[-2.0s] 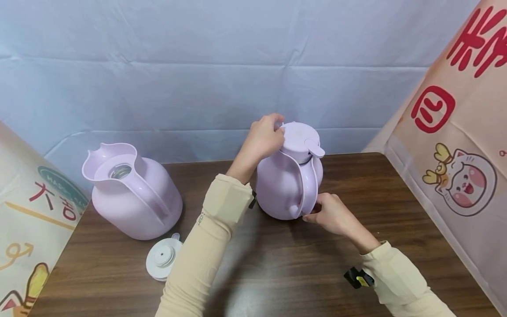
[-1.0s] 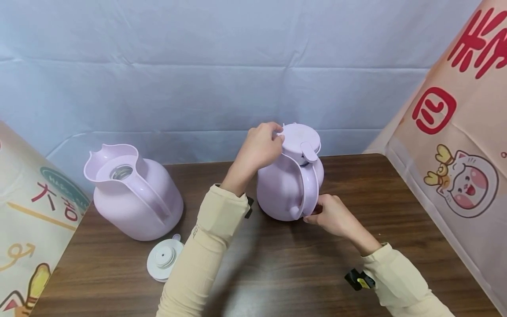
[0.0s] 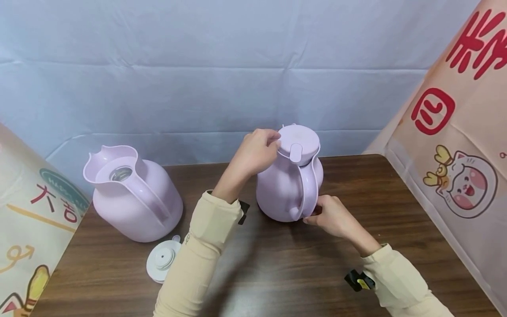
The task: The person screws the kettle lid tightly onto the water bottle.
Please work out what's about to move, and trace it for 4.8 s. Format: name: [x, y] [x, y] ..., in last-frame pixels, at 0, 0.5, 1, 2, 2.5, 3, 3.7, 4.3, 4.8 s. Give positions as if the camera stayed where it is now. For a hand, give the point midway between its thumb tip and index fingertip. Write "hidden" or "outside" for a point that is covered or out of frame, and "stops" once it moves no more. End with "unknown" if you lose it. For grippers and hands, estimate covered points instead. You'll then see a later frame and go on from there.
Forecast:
left hand: [285, 138] [284, 133] [286, 130] [283, 130] [277, 130] [281, 136] [286, 133] [286, 123] [284, 126]

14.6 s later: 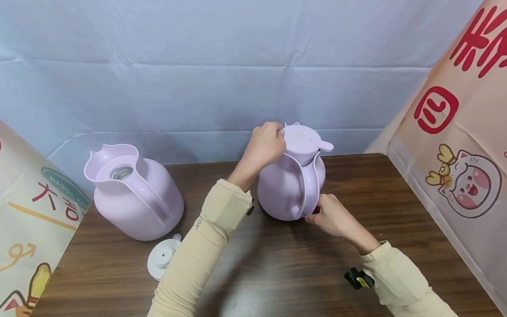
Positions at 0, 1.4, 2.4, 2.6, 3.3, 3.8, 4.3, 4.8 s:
lilac kettle lid with thumb lever: [301, 141] [300, 141] [300, 141] [300, 141] [302, 141] [310, 138] [327, 133] [344, 127]
lilac thermos kettle: [291, 184] [291, 184] [291, 183] [291, 183] [293, 183] [299, 180] [313, 174] [327, 168]
left hand: [289, 129] [264, 160] [271, 202] [271, 202] [275, 202] [274, 209] [262, 232] [250, 244]
right hand: [312, 215] [311, 217] [305, 212] [305, 211] [310, 211] [316, 207] [330, 203] [346, 194]

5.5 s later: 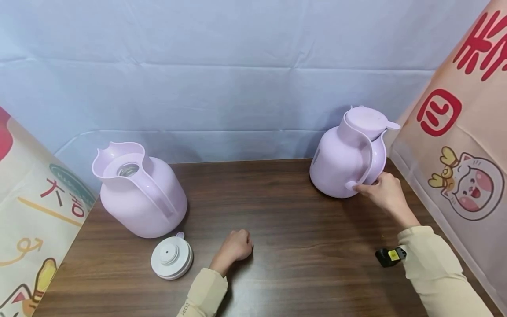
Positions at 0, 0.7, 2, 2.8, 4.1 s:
left hand: [252, 244] [254, 245] [254, 247] [241, 245] [186, 230]
right hand: [365, 187] [372, 179] [372, 180] [360, 192] [320, 212]

